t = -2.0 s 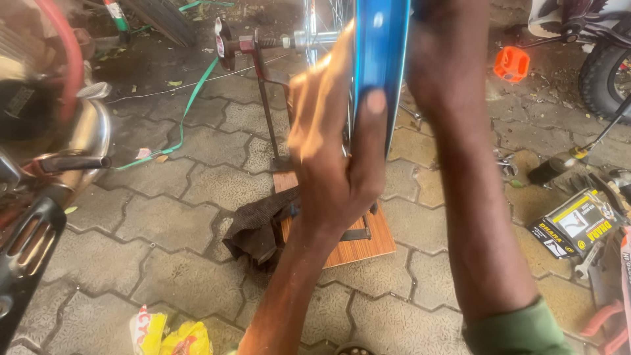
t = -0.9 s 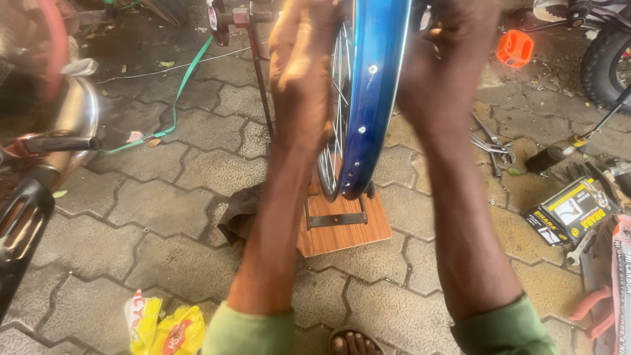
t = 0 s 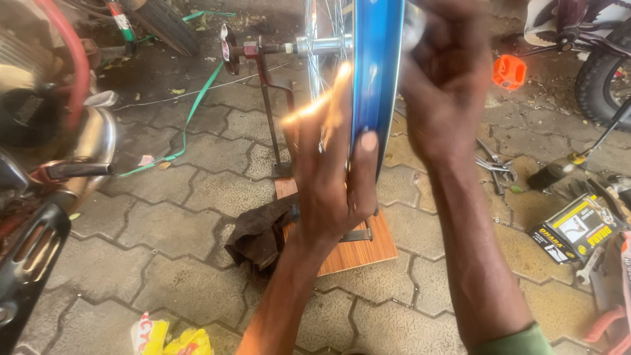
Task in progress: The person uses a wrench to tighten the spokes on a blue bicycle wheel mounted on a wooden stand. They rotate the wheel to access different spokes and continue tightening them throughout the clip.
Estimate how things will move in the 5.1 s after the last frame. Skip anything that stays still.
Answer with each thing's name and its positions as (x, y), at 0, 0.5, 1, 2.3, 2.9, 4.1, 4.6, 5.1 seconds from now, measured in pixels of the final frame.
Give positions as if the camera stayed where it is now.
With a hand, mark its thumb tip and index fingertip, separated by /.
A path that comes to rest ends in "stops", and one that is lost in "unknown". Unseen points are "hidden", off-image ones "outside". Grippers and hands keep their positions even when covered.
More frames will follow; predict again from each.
blue-rimmed spoked bicycle wheel: (367, 74) (372, 78) (369, 88) (370, 97) (373, 84) (373, 113) (376, 126) (382, 157)
round silver spoke wrench: (412, 28) hidden hidden hidden (421, 33) hidden (431, 68) (396, 284)
left hand: (366, 130)/(351, 78) (376, 61)/(374, 23) (329, 39)/(373, 60) (335, 38)/(354, 34) (384, 47)/(375, 34) (352, 52)/(346, 37) (387, 74)/(379, 65) (381, 122)/(365, 112)
right hand: (388, 55)/(409, 14) (382, 27)/(377, 40) (352, 62)/(353, 41) (368, 51)/(380, 53) (361, 69)/(364, 63) (362, 55)/(373, 55) (413, 100)/(431, 81) (386, 292)/(389, 271)

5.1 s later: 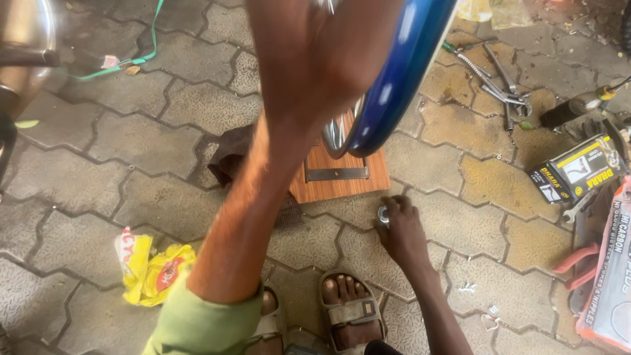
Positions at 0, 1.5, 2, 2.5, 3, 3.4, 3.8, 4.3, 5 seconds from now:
blue-rimmed spoked bicycle wheel: (394, 64) outside (386, 30) (385, 27) (376, 56) (371, 70) (371, 80) (375, 52) (375, 52)
black smartphone: hidden hidden hidden hidden hidden (328, 268) (311, 249) (301, 270) (224, 153)
left hand: (400, 12)/outside (377, 65)/(367, 42) (370, 119)/(371, 95) (380, 53)/outside (274, 58)/(313, 77) (281, 42)/(321, 57) (273, 40)/(305, 47) (205, 146)/(274, 158) (133, 155)/(210, 151)
right hand: (373, 221)/(378, 202) outside/(583, 119) outside/(587, 246) outside/(296, 332) outside/(267, 317) (373, 225)/(293, 206) (335, 207)/(286, 224) (318, 244)/(292, 250) (298, 101)/(243, 135)

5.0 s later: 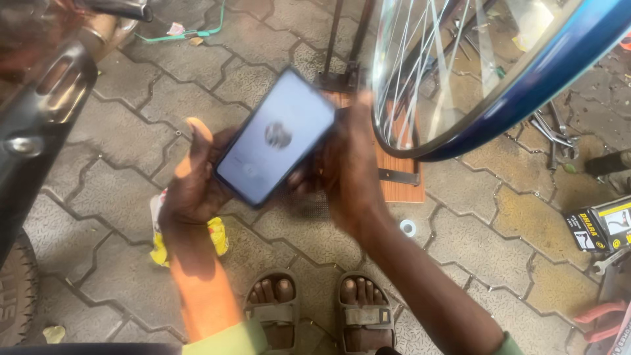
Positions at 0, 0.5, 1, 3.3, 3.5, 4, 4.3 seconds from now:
blue-rimmed spoked bicycle wheel: (478, 59) (478, 59) (478, 59) (446, 82) (449, 85) (456, 92) (457, 94)
black smartphone: (276, 136) (286, 105) (260, 102) hidden hidden hidden hidden
left hand: (193, 120)/(257, 132) (214, 119)/(264, 92) (235, 156)/(232, 102) (372, 43)/(375, 59) unknown
right hand: (366, 98)/(296, 122) (284, 151)/(311, 89) (252, 187)/(308, 98) (456, 146)/(437, 136) (445, 151)/(425, 146) (406, 197)/(407, 189) (397, 212)/(399, 201)

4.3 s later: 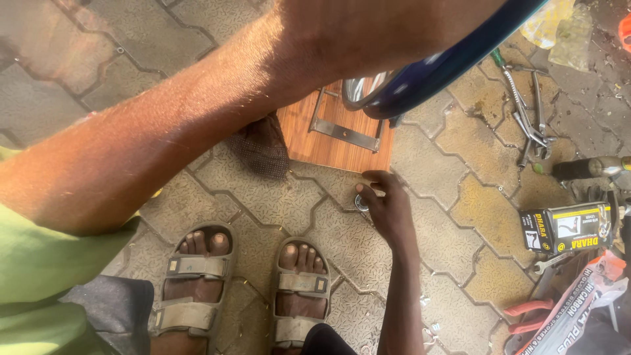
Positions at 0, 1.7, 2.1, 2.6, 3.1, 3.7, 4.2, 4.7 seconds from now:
blue-rimmed spoked bicycle wheel: (439, 59) (431, 53) (414, 54) (430, 51) (431, 51) (431, 49) (428, 46) (441, 40)
left hand: (467, 13)/(452, 38) (408, 7)/(400, 46) (321, 4)/(338, 27) (390, 85)/(424, 15) (394, 81)/(400, 42) (401, 79)/(386, 69) (379, 90)/(364, 92) (384, 82)/(371, 74)
right hand: (360, 186)/(364, 175) (354, 193)/(360, 182) (350, 202)/(358, 184) (354, 203)/(360, 187) (352, 198)/(357, 184) stops

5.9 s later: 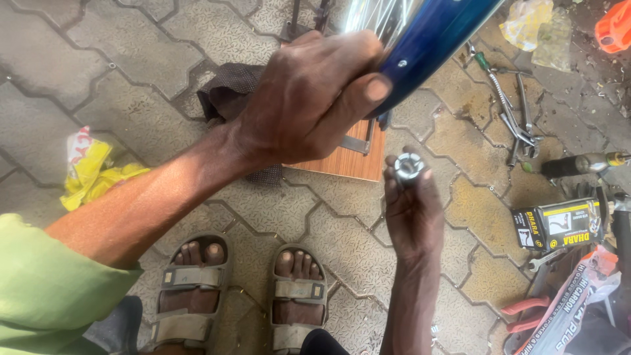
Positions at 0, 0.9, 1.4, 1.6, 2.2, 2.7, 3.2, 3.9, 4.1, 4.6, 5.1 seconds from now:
blue-rimmed spoked bicycle wheel: (414, 39) (411, 40) (426, 24) outside outside outside outside outside outside outside outside
round silver spoke wrench: (408, 166) (418, 129) (437, 72) (447, 43) outside outside hidden hidden hidden hidden hidden
left hand: (370, 96)/(361, 91) (362, 114)/(351, 112) (387, 101)/(381, 91) (403, 60)/(405, 36) (397, 63)/outside (396, 60)/(418, 13) (424, 23)/(441, 12) outside outside outside outside
right hand: (421, 169)/(408, 150) (396, 141)/(435, 112) (408, 81)/(428, 56) (428, 41)/(463, 13) outside outside outside outside outside outside outside

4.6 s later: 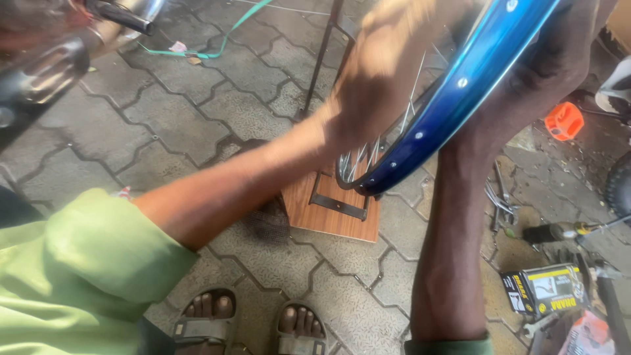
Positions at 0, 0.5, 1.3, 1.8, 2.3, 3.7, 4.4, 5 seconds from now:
blue-rimmed spoked bicycle wheel: (449, 84) (448, 90) (445, 78) (447, 86) (448, 91) (440, 105) (442, 74) (441, 82)
left hand: (456, 44)/(467, 1) (466, 2)/(467, 40) (425, 114)/(448, 74) (459, 76)/(466, 33) (467, 85)/(475, 54) (420, 67)/(428, 64) (425, 122)/(446, 74) (433, 125)/(459, 74)
right hand: outside/(510, 5) (485, 23)/(496, 40) outside (492, 48)/(494, 38) (489, 44)/(535, 6) (477, 59)/(491, 49) (515, 60)/(521, 58) (529, 42)/(523, 34)

